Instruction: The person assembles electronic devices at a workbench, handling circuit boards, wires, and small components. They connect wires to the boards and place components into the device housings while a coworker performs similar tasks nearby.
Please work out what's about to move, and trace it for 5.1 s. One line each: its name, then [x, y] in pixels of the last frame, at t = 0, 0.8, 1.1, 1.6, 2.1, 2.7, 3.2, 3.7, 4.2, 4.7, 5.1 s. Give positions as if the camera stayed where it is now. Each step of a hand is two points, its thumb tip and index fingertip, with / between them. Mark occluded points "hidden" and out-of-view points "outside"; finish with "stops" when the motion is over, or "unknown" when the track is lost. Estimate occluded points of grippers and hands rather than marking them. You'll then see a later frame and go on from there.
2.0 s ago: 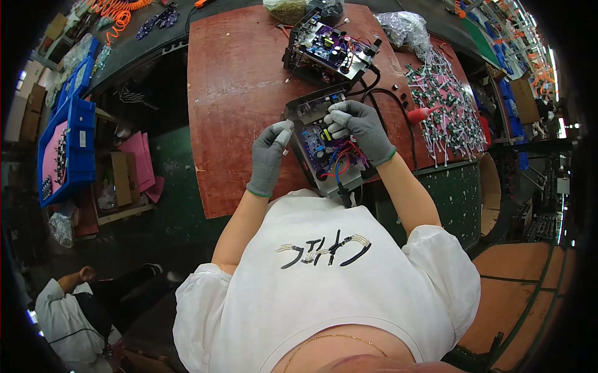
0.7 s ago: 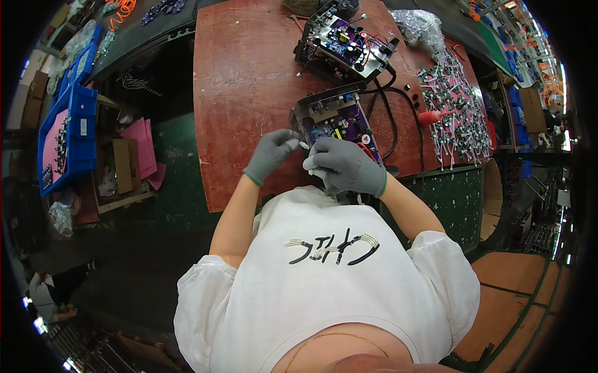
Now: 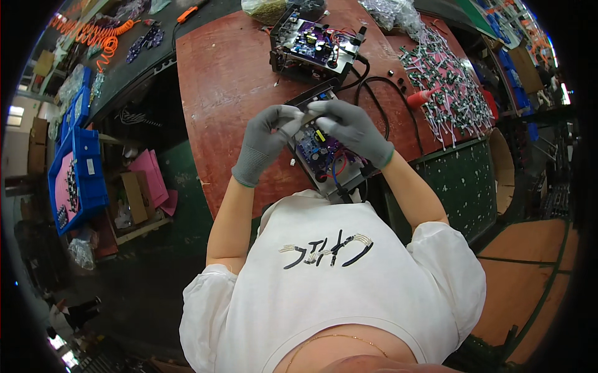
left hand: [296, 122]/[298, 113] [298, 139]/[294, 131] [288, 154]/[289, 147] [269, 113]/[270, 97] [303, 103]/[304, 89] [295, 104]/[296, 92] [294, 105]/[297, 91] [297, 103]/[299, 90] stops
right hand: [322, 123]/[311, 112] [315, 121]/[308, 118] [329, 102]/[319, 101] [327, 111]/[325, 108] [324, 111]/[329, 118] [306, 120]/[306, 123] [317, 110]/[304, 111] [316, 106]/[310, 107] [324, 112]/[330, 113] stops

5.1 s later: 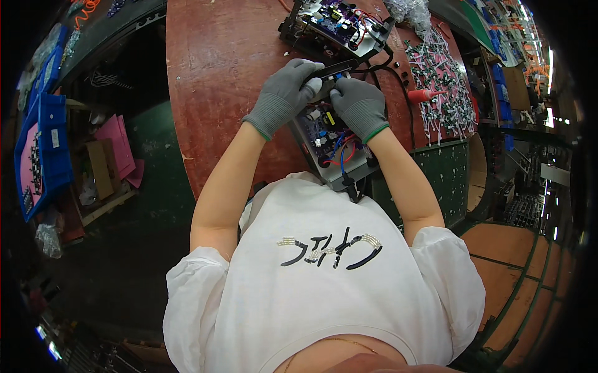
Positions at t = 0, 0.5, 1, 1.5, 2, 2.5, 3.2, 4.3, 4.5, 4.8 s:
thin wire with white connectors: [320, 111] [321, 111] [320, 112] [318, 112] [299, 119] [272, 113] [307, 95] [320, 84] [307, 82] [327, 91]
left hand: [317, 82]/[317, 67] [318, 81]/[319, 67] [317, 83]/[320, 68] [288, 111]/[297, 90] [295, 129]/[296, 122] [271, 114]/[272, 102] [312, 116]/[290, 74] [309, 83]/[313, 67] [303, 83]/[308, 70] [307, 87]/[309, 71]
right hand: [336, 90]/[341, 93] [335, 92]/[339, 93] [332, 91]/[338, 91] [354, 94]/[352, 88] [328, 104]/[325, 97] [315, 115]/[309, 105] [315, 102]/[310, 95] [334, 80]/[323, 78] [324, 77]/[318, 78] [352, 77]/[347, 76]

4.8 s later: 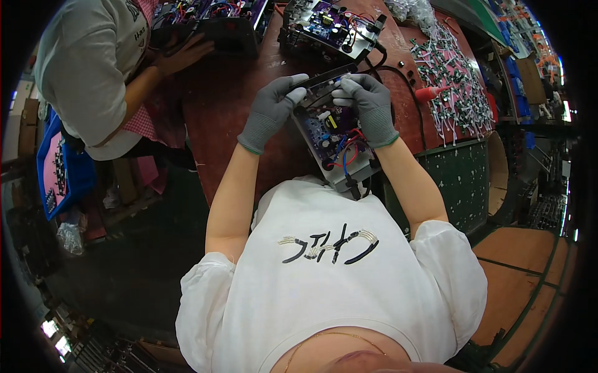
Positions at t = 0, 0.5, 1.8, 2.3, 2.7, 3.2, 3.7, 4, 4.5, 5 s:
left hand: [303, 93]/[304, 77] [295, 118]/[288, 88] [299, 99]/[298, 73] [313, 95]/[316, 71] stops
right hand: [345, 79]/[342, 79] [328, 85]/[323, 85] [334, 93]/[336, 99] [332, 94]/[333, 97] [334, 93]/[336, 98] [336, 94]/[338, 99] [335, 91]/[338, 98] [331, 87]/[332, 93] [330, 86]/[321, 89] [335, 90]/[335, 97]

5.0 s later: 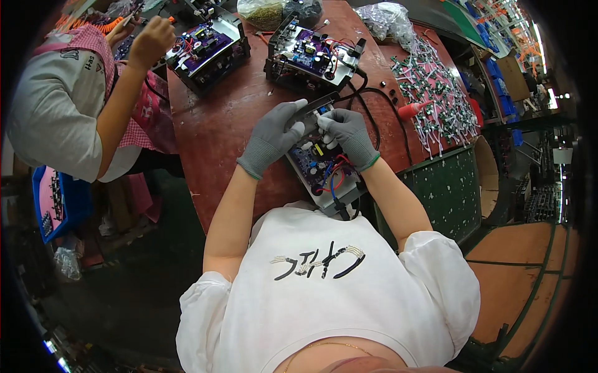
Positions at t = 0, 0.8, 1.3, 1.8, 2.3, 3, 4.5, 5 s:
open device housing with purple circuit board: [324, 157] [325, 154] [324, 155] [323, 154] [323, 155] [313, 157] [313, 155] [311, 153]
thin wire with white connectors: [312, 128] [311, 126] [309, 126] [300, 140] [300, 140] hidden hidden hidden
left hand: [300, 126]/[303, 102] [298, 125]/[302, 102] [297, 126]/[302, 103] [294, 127]/[296, 103] [293, 125]/[296, 104] [288, 153]/[282, 135] [270, 147]/[267, 145] [272, 142]/[265, 146]
right hand: [319, 117]/[319, 124] [318, 114]/[319, 124] [316, 113]/[315, 121] [316, 116]/[307, 94] [315, 111]/[307, 96] [293, 145]/[291, 138] [304, 114]/[302, 82] [302, 113]/[301, 81]

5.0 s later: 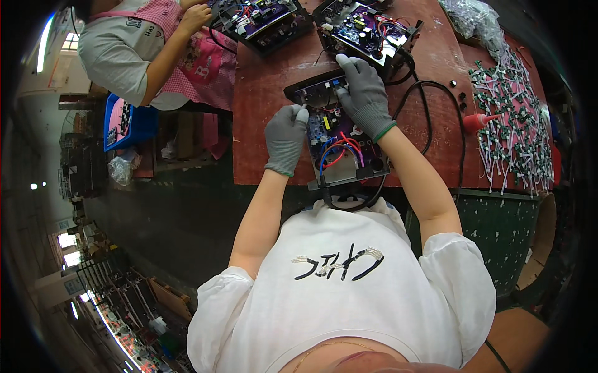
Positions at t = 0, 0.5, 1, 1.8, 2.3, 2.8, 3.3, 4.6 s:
right hand: [341, 89]/[341, 56] [340, 89]/[340, 57] [341, 90]/[340, 57] [343, 92]/[340, 60] [343, 95]/[339, 63] [345, 94]/[340, 63] [343, 95]/[340, 63] [346, 93]/[338, 68]

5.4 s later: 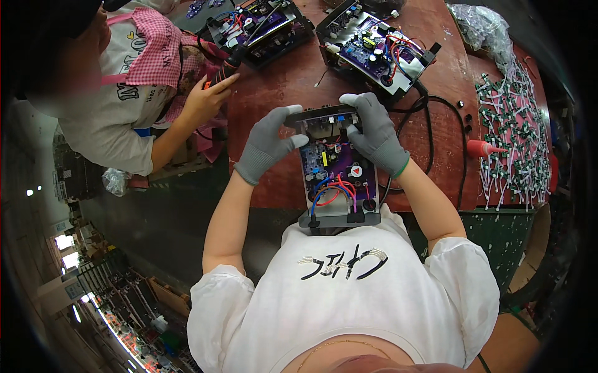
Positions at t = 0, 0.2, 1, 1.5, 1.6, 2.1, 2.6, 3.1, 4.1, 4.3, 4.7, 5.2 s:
open device housing with purple circuit board: [336, 167] [337, 168] [339, 163] [342, 158] [345, 155] [351, 152] [352, 155] [352, 157] [343, 160] stops
left hand: [305, 141]/[298, 107] [308, 139]/[300, 109] [309, 135]/[299, 104] [317, 126]/[305, 100] [318, 125]/[308, 102] [323, 122]/[314, 104] [328, 121]/[316, 104] [327, 124]/[317, 106] [319, 134]/[306, 113] [319, 135]/[306, 115] [318, 132]/[304, 110] [320, 132]/[305, 110]
right hand: [357, 123]/[346, 98] [358, 125]/[348, 99] [346, 126]/[345, 92] [355, 121]/[354, 89] [364, 117]/[362, 86] [373, 109]/[368, 89] [379, 106]/[369, 90] [378, 106]/[368, 93] [370, 112]/[361, 100] [370, 114]/[360, 104] [370, 108]/[360, 98] [371, 108]/[361, 98]

